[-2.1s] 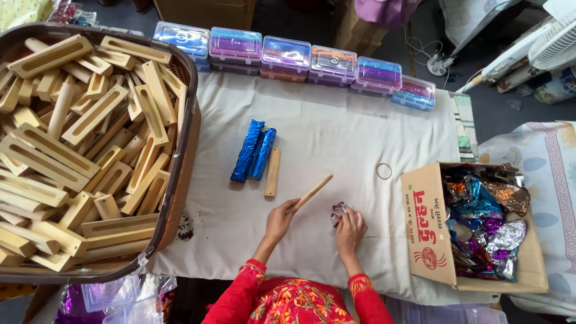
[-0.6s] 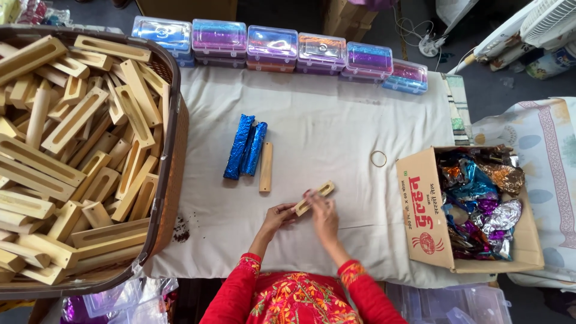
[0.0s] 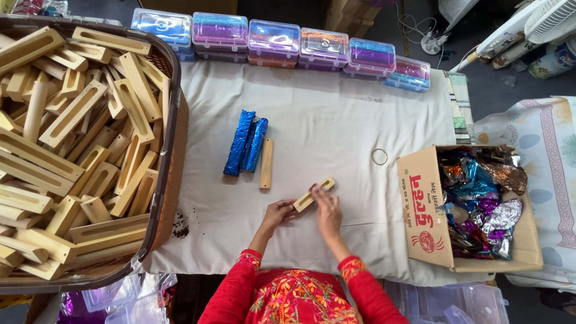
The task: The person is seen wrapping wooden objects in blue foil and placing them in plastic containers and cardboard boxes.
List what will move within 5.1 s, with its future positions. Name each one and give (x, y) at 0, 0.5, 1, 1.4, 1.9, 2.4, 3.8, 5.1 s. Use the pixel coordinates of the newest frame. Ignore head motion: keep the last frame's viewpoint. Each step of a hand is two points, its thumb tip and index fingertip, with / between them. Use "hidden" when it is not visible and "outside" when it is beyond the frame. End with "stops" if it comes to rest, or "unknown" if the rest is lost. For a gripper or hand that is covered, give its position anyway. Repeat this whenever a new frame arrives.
small patterned cloth rag: (315, 189) (324, 180) (326, 179) (304, 198) (297, 206) (318, 198) (317, 189) (328, 183)
right hand: (320, 202)/(314, 188) (328, 193)/(321, 180) (332, 192)/(324, 178) (319, 213)/(304, 196) (308, 216)/(295, 201) (314, 207)/(313, 198) (326, 204)/(317, 188) (332, 193)/(328, 183)

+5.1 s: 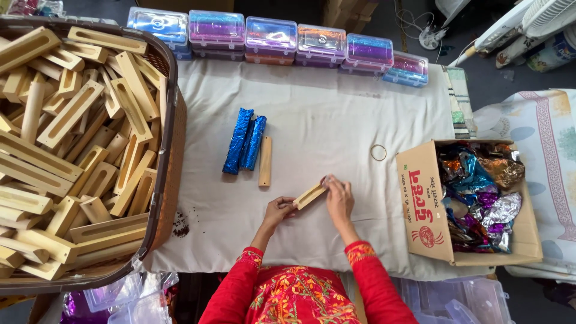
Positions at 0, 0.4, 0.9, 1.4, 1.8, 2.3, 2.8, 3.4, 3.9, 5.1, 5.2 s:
small patterned cloth rag: (328, 181) (327, 188) (309, 191) (303, 199) (337, 188) (338, 185) (297, 200) (298, 199) (308, 194) (302, 197) (299, 200)
left hand: (295, 204)/(296, 200) (296, 205)/(296, 202) (295, 204)/(294, 201) (294, 205)/(294, 202) (294, 206)/(294, 203) (296, 218)/(294, 205) (293, 205)/(295, 198) stops
right hand: (331, 191)/(327, 181) (325, 194)/(324, 189) (317, 211)/(303, 195) (312, 218)/(298, 199) (339, 186)/(337, 175) (340, 184)/(338, 175) (306, 214)/(295, 199) (306, 212)/(299, 195) (311, 209)/(305, 195) (305, 203)/(302, 193) (300, 209)/(296, 196)

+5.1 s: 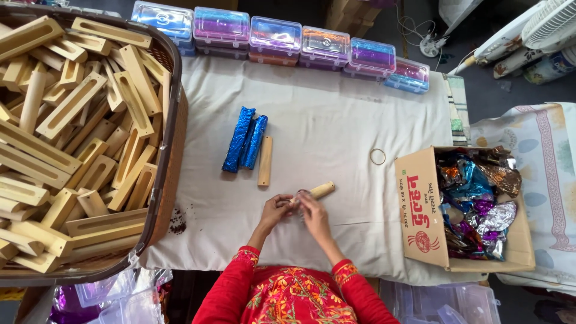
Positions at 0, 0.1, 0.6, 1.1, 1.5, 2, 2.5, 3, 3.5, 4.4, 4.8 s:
grooved wooden holder: (313, 195) (313, 195) (312, 199) (301, 160) stops
grooved wooden holder: (265, 161) (265, 161) (265, 161) (263, 164) (267, 171) (276, 190) (306, 190) (311, 192) stops
small patterned cloth rag: (301, 198) (298, 200) (342, 202) (343, 195) (343, 197) (342, 196) (342, 196) (321, 184) (322, 192) (299, 199) (320, 185)
left hand: (291, 204)/(292, 196) (291, 204)/(292, 196) (291, 208)/(290, 202) (271, 187)/(262, 179) (265, 195)/(254, 185) (277, 214)/(266, 201) (295, 208)/(292, 199) (296, 203)/(299, 197) stops
right hand: (304, 204)/(302, 194) (299, 209)/(295, 196) (348, 195)/(348, 188) (349, 189)/(349, 183) (349, 190)/(349, 183) (348, 190)/(348, 184) (350, 189)/(349, 183) (324, 190)/(322, 183) (322, 197)/(319, 191) (309, 219)/(295, 199) (323, 202)/(317, 181)

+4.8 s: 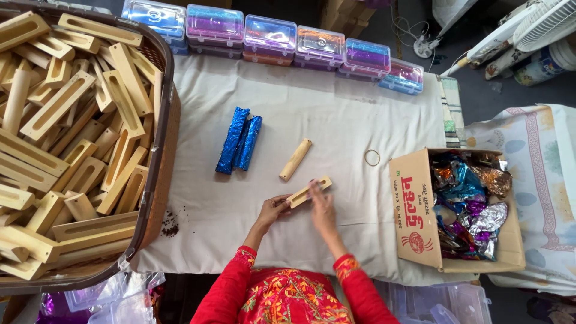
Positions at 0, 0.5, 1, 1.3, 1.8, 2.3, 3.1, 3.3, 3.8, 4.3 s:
small patterned cloth rag: (314, 185) (327, 184) (321, 193) (303, 203) (295, 200) (297, 198) (323, 192) (319, 193) (324, 186) (325, 180)
right hand: (316, 202)/(311, 181) (329, 197)/(324, 179) (323, 195)/(323, 186) (308, 207)/(306, 199) (303, 219)/(291, 200) (300, 217)/(292, 198) (321, 199)/(319, 190) (317, 200)/(315, 192) (324, 196)/(324, 185) (328, 195)/(323, 175)

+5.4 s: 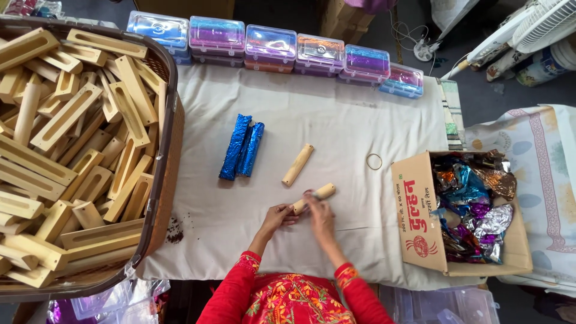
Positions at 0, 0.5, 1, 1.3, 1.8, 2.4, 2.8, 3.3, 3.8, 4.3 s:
small patterned cloth rag: (310, 195) (327, 185) (328, 188) (301, 204) (321, 194) (325, 193) (324, 192) (301, 207) (308, 207) (332, 193)
left hand: (292, 204)/(296, 208) (291, 204)/(296, 206) (291, 204)/(295, 207) (293, 207)/(296, 206) (292, 206)/(293, 205) (292, 207)/(294, 205) (292, 208)/(294, 205) (293, 211)/(293, 203) (299, 219)/(294, 205) (298, 215)/(293, 206)
right hand: (313, 211)/(305, 195) (330, 195)/(323, 182) (331, 196)/(322, 182) (305, 213)/(297, 200) (323, 202)/(317, 186) (325, 201)/(320, 186) (327, 199)/(319, 186) (304, 218)/(296, 204) (310, 212)/(302, 200) (334, 196)/(327, 183)

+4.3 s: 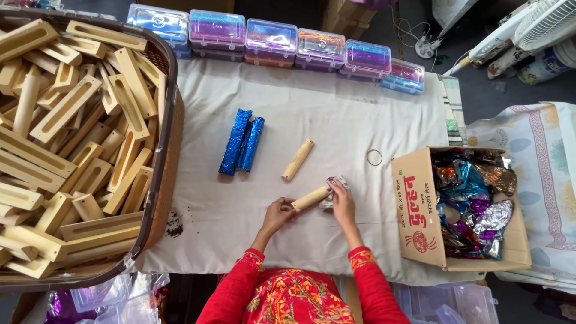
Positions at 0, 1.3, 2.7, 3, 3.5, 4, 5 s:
small patterned cloth rag: (334, 190) (319, 191) (324, 191) (331, 190) (335, 187) (330, 191) (307, 204)
left hand: (299, 211)/(294, 201) (289, 197)/(296, 207) (290, 196)/(296, 207) (299, 210)/(296, 205) (300, 211)/(295, 202) (299, 212)/(293, 200) (291, 213)/(286, 186)
right hand: (336, 193)/(329, 180) (317, 208)/(310, 188) (325, 207)/(319, 187) (334, 199)/(332, 181) (338, 197)/(333, 181) (333, 203)/(329, 185) (307, 213)/(307, 197)

